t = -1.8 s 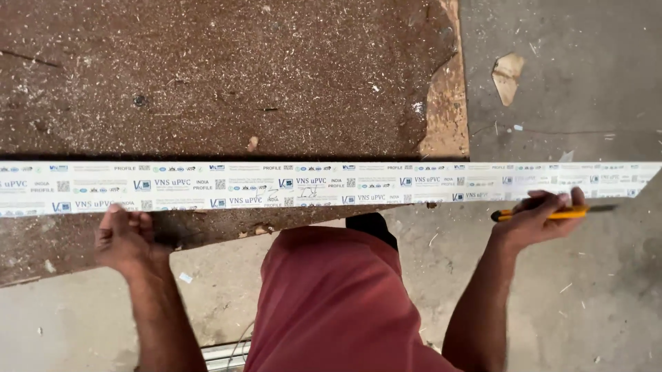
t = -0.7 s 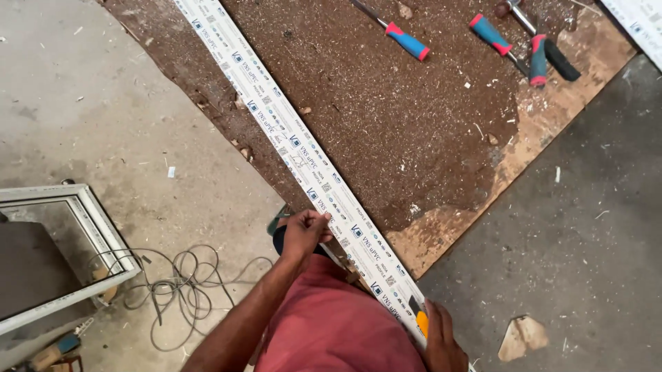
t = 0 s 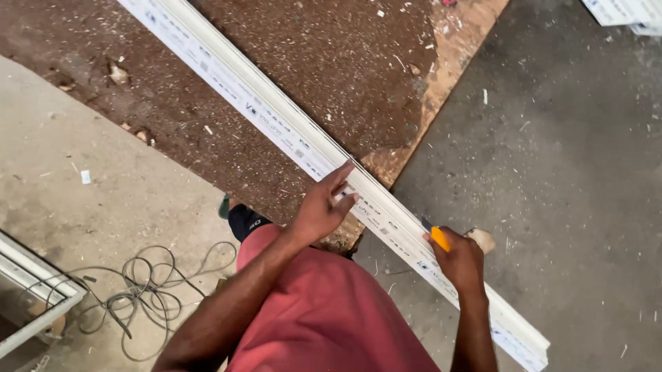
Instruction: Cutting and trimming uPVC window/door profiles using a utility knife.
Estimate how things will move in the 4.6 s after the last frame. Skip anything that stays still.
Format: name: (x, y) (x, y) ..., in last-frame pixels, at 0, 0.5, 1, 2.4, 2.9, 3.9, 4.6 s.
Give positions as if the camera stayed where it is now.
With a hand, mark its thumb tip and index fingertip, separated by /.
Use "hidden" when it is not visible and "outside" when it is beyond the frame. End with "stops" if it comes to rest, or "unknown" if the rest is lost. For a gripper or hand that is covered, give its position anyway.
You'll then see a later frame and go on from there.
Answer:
long white uPVC profile with printed film: (277, 119) (293, 116) (283, 88) (311, 129) (304, 143) (305, 133) (299, 119)
yellow utility knife: (440, 239) (450, 244) (419, 256) (427, 161) (375, 112) (369, 74) (383, 80)
left hand: (354, 194)/(350, 162) (308, 149)/(304, 120) (357, 194)/(379, 181) (292, 72)/(280, 49) (264, 65)/(233, 59) (249, 102)/(226, 103) (247, 101)/(229, 102)
right hand: (427, 237)/(435, 234) (438, 235)/(447, 234) (407, 245)/(420, 241) (431, 167)/(426, 152) (373, 120)/(362, 107) (370, 82)/(349, 83) (385, 88)/(361, 91)

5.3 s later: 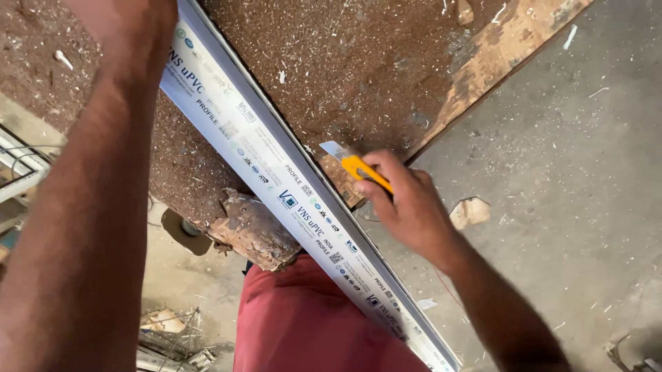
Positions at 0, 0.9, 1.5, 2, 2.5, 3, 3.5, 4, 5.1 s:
long white uPVC profile with printed film: (228, 112) (219, 118) (242, 111) (240, 113) (240, 108) (239, 111) (241, 109) (243, 109) (241, 101)
yellow utility knife: (368, 175) (304, 165) (301, 155) (312, 158) (316, 156) (318, 161) (322, 162) (323, 173) (337, 199)
left hand: outside outside (200, 25)/outside (205, 23)/outside (205, 20)/outside (201, 23)/(210, 3) (201, 21)/(213, 1) (203, 20)/outside (200, 8)/outside
right hand: (358, 184)/(361, 160) (313, 210)/(307, 159) (309, 206)/(302, 155) (326, 201)/(313, 155) (330, 198)/(317, 153) (338, 205)/(321, 157) (343, 209)/(322, 158) (342, 218)/(319, 168) (349, 239)/(334, 192)

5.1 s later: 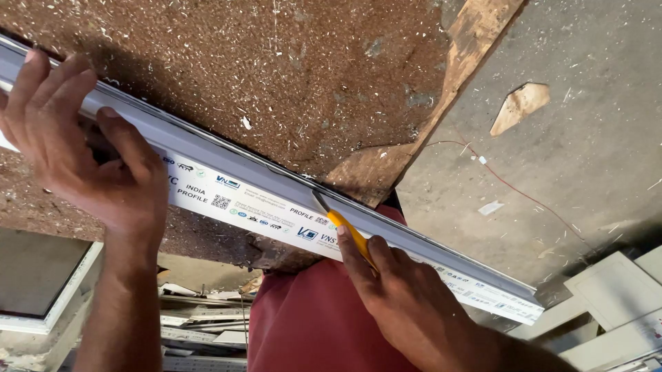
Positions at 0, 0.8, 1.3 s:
long white uPVC profile with printed film: (199, 176) (195, 189) (200, 195)
yellow utility knife: (352, 236) (378, 250) (407, 257)
left hand: (101, 108)/(98, 77) (230, 150)/(227, 148) (270, 177)/(272, 180)
right hand: (377, 282)/(346, 229) (405, 287)/(391, 246) (415, 288)/(418, 256)

